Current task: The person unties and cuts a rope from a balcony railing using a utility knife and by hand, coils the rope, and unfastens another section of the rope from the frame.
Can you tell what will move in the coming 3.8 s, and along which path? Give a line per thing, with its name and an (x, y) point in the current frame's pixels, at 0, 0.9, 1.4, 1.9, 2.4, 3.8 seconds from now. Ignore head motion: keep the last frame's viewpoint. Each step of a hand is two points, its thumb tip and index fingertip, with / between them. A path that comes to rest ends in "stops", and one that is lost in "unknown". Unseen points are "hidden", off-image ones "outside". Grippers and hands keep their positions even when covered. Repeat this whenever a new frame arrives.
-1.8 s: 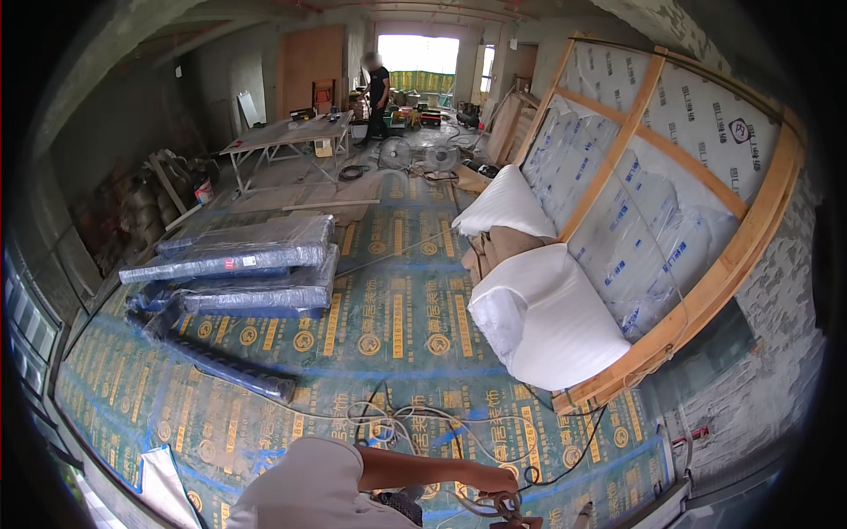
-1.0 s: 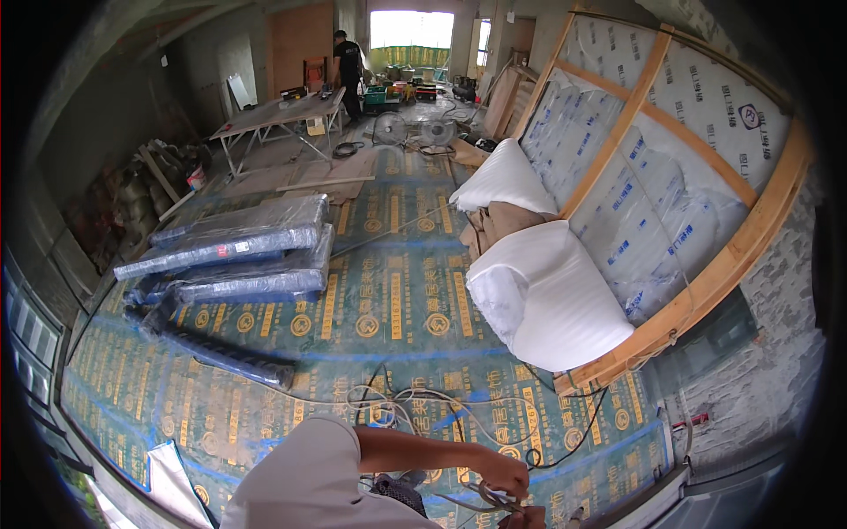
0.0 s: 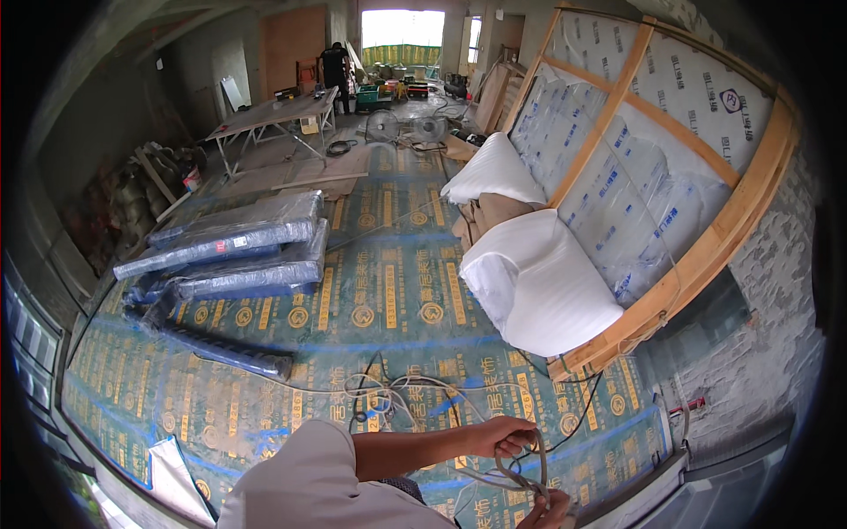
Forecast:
long grey-beige rope: (521, 469) (532, 485) (541, 496) (525, 447) (494, 492) (469, 493)
left hand: (535, 422)/(528, 438) (515, 413)/(523, 429) (548, 488)/(542, 490) (503, 369)/(497, 370) (402, 262)/(396, 258) (479, 463)/(481, 458)
right hand: (544, 497)/(547, 495) (590, 488)/(576, 491) (582, 501)/(568, 493) outside outside outside

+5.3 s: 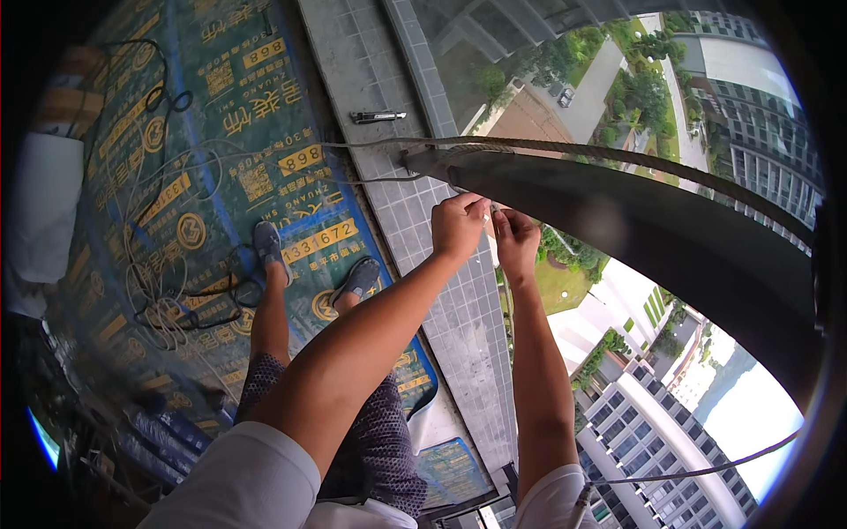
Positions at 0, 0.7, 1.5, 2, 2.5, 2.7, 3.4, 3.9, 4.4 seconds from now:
long grey-beige rope: (487, 205) (493, 205) (490, 206) (484, 208) (495, 220) (502, 211) (505, 235) (431, 131) (378, 212)
left hand: (489, 200)/(487, 201) (485, 190)/(483, 187) (472, 199)/(472, 210) (465, 203)/(465, 224) (449, 237)/(452, 244) (474, 194)/(479, 194) (410, 152)/(403, 125) (455, 161)/(452, 155) (264, 198)/(259, 202)
right hand: (500, 213)/(498, 213) (502, 205)/(503, 205) (495, 210)/(500, 205) (522, 204)/(505, 205) (506, 211)/(510, 208) (498, 222)/(509, 215) (526, 387)/(521, 393) (454, 454)/(462, 448) (491, 120)/(481, 127)

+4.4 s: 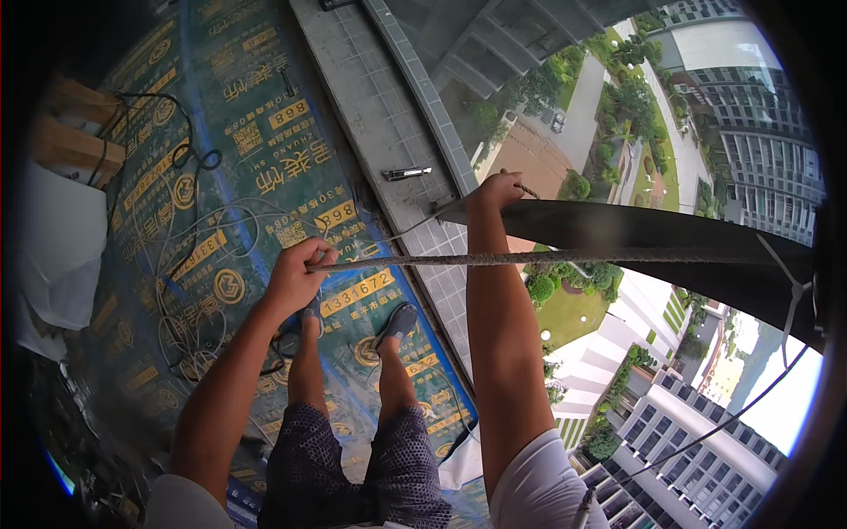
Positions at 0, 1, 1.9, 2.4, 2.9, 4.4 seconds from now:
long grey-beige rope: (423, 261) (455, 220) (448, 209) (517, 281) (474, 364) (507, 419)
left hand: (335, 254)/(330, 258) (493, 211)/(482, 207) (495, 164)/(491, 151) (401, 144)/(398, 142) (496, 318)/(480, 327) (496, 336)/(506, 345)
right hand: (514, 172)/(503, 178) (436, 236)/(417, 230) (531, 192)/(520, 191) (529, 317)/(522, 321) outside outside

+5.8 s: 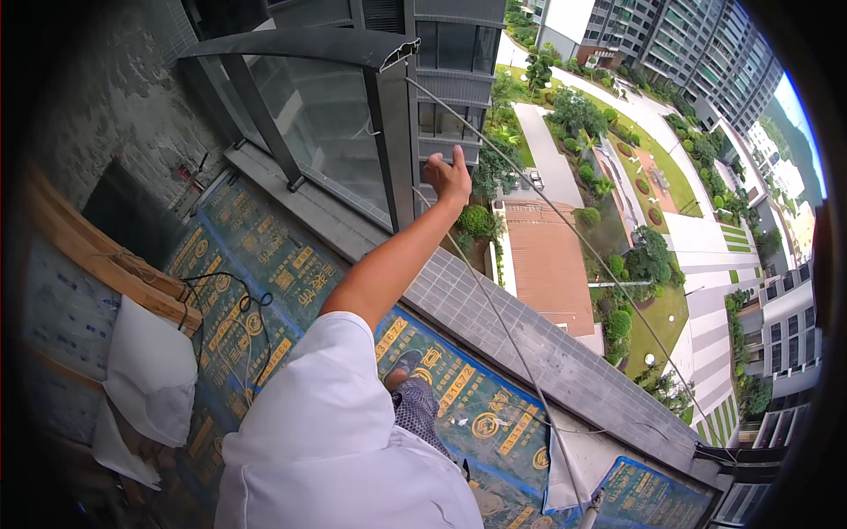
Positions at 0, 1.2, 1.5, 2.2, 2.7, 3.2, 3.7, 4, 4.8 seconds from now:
long grey-beige rope: (490, 302) (485, 310) (513, 352) (586, 399) outside hidden outside hidden hidden
left hand: (470, 155)/(446, 153) (500, 315)/(487, 318) (537, 351)/(517, 354) (595, 508)/(587, 500) (589, 520)/(593, 510) (581, 487)/(579, 481) (628, 493)/(619, 489) (698, 528)/(694, 528) outside
right hand: outside (584, 504)/(571, 508) (578, 512)/(564, 514) (614, 440)/(609, 433) outside unknown

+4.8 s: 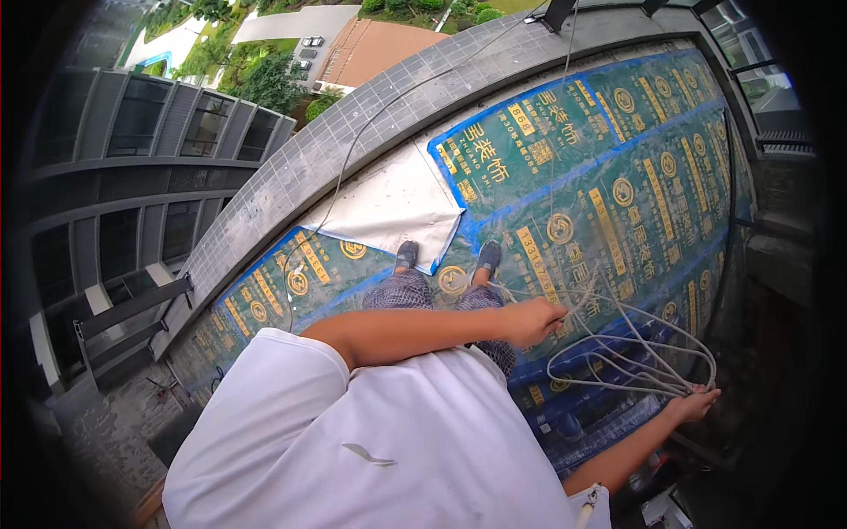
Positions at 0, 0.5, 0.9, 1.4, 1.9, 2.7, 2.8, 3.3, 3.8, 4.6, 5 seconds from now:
long grey-beige rope: (635, 354) (675, 316) (677, 262) (713, 239) (694, 138) outside stops
left hand: (560, 328)/(551, 321) (599, 308)/(589, 306) (618, 279)/(610, 279) (630, 198)/(626, 196) (608, 149)/(610, 149) outside outside outside stops
right hand: (718, 393)/(712, 385) (731, 339)/(725, 329) (739, 295)/(733, 286) (771, 258)/(762, 250) (736, 153)/(745, 163) outside outside/(602, 0) outside/(608, 4) outside/(601, 1) outside outside

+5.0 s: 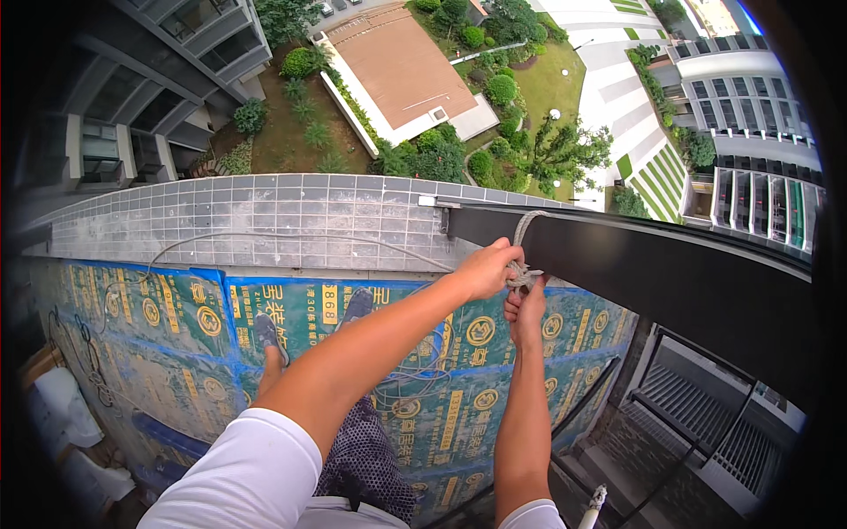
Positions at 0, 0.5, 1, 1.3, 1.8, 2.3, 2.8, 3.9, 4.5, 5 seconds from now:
long grey-beige rope: (520, 272) (512, 267) (508, 267) (499, 269) (493, 271) (501, 314) (524, 343) (479, 168) (472, 301) (424, 395)
left hand: (510, 272)/(516, 265) (496, 269)/(498, 259) (494, 261)/(497, 253) (474, 237)/(478, 244) (500, 281)/(481, 272) (487, 338)/(487, 320) (504, 333)/(496, 312) (408, 134)/(399, 132) (358, 272)/(359, 254) (272, 353)/(270, 348)
right hand: (544, 271)/(516, 285) (514, 268)/(517, 293) (519, 277)/(505, 285) (518, 282)/(504, 280) (487, 285)/(476, 302) (559, 254)/(546, 251) (572, 279)/(561, 294) (562, 263)/(563, 259) (549, 302)/(542, 312) (512, 356)/(497, 368)

